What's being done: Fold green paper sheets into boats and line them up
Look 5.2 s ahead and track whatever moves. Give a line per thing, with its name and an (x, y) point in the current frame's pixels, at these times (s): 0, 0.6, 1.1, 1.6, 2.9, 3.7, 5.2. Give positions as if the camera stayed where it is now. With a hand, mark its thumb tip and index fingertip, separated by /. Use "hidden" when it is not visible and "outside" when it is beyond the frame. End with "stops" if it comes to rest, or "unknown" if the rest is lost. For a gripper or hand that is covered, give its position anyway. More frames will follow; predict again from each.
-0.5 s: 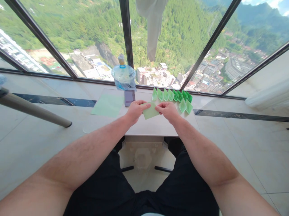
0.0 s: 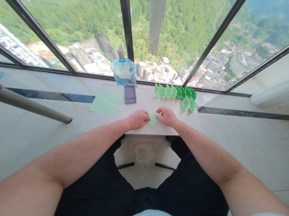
left hand: (147, 121)/(150, 123) (148, 121)/(149, 121) (148, 119)/(147, 122) (147, 119)/(147, 120) (146, 116)/(146, 118) (147, 116)/(145, 118) (157, 138)/(156, 121)
right hand: (157, 117)/(156, 115) (157, 122)/(155, 122) (160, 119)/(158, 122) (160, 119)/(159, 119) (160, 116)/(158, 118) (160, 117)/(158, 119) (159, 117)/(158, 115)

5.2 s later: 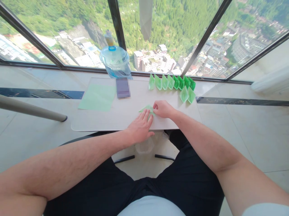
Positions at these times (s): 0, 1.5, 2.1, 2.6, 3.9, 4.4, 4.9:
left hand: (153, 133)/(152, 115) (154, 132)/(153, 113) (155, 132)/(155, 113) (156, 132)/(156, 113) (162, 132)/(156, 113) (164, 131)/(153, 109) (160, 127)/(151, 109)
right hand: (155, 111)/(154, 109) (150, 105)/(148, 107) (150, 105)/(148, 107) (150, 105)/(148, 107) (148, 105)/(148, 106) (154, 103)/(151, 104) (157, 121)/(152, 115)

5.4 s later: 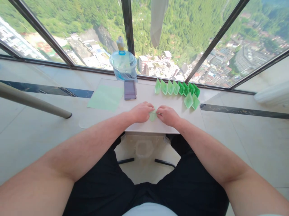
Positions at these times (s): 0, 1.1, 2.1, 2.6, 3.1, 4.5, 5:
folded light green paper: (153, 115) (154, 113) (155, 98) (157, 98) (159, 98) (156, 104) (156, 103)
left hand: (149, 115)/(155, 111) (146, 111)/(151, 110) (153, 99)/(150, 101) (154, 98)/(151, 100) (155, 97)/(153, 97) (158, 102)/(154, 99) (159, 102)/(155, 100)
right hand: (158, 115)/(156, 114) (160, 112)/(160, 111) (158, 101)/(159, 106) (159, 99)/(159, 103) (164, 99)/(159, 102) (160, 105)/(157, 102) (157, 103)/(158, 104)

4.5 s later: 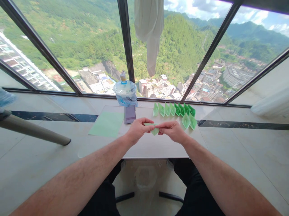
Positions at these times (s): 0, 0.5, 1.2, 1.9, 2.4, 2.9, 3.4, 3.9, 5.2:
left hand: (156, 127)/(153, 124) (157, 127)/(154, 125) (155, 125)/(152, 125) (155, 126)/(151, 125) (153, 124)/(151, 122) (152, 123)/(150, 122) (153, 123)/(149, 125) (156, 129)/(154, 128) (149, 129)/(151, 131)
right hand: (158, 130)/(155, 126) (155, 128)/(156, 128) (157, 126)/(156, 127) (156, 126)/(155, 127) (158, 125)/(158, 129) (158, 126)/(158, 130) (159, 127)/(158, 130) (158, 129)/(159, 132) (156, 126)/(156, 130)

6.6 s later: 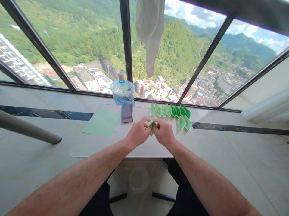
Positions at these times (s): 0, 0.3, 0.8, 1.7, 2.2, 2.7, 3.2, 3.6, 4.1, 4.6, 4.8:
folded light green paper: (152, 127) (152, 127) (152, 125) (151, 122) (150, 123) (147, 132) (147, 134) (147, 138) (148, 133) (150, 129) (150, 128)
left hand: (151, 127)/(152, 122) (150, 127)/(155, 121) (151, 125)/(154, 121) (153, 122)/(150, 113) (149, 124)/(154, 118) (154, 127)/(156, 128) (153, 130)/(153, 129) (153, 133)/(153, 132) (156, 132)/(149, 129) (155, 128)/(154, 124) (153, 124)/(154, 121)
right hand: (154, 125)/(151, 124) (153, 125)/(152, 122) (154, 123)/(153, 123) (157, 124)/(150, 117) (156, 120)/(154, 116) (154, 129)/(153, 127) (154, 130)/(154, 129) (154, 133)/(154, 133) (151, 129)/(153, 129) (154, 125)/(154, 124) (153, 125)/(154, 121)

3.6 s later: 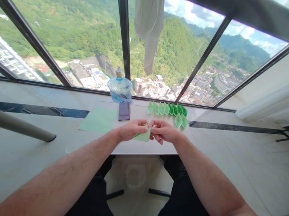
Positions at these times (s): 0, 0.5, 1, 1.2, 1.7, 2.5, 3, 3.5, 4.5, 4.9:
folded light green paper: (144, 134) (145, 130) (147, 126) (147, 125) (146, 125) (143, 126) (142, 126) (147, 124) (148, 127) (148, 130)
left hand: (150, 130)/(150, 129) (153, 129)/(146, 126) (152, 125)/(151, 121) (150, 121)/(151, 118) (150, 120)/(151, 117) (146, 122)/(150, 121) (145, 121)/(149, 121) (150, 120)/(149, 117) (150, 123)/(148, 121) (151, 123)/(149, 125)
right hand: (151, 129)/(151, 129) (149, 126)/(150, 126) (151, 122)/(151, 121) (150, 122)/(151, 119) (151, 121)/(150, 119) (145, 127)/(145, 124) (144, 128)/(143, 123) (148, 121)/(149, 120) (151, 121)/(151, 121) (151, 124)/(151, 126)

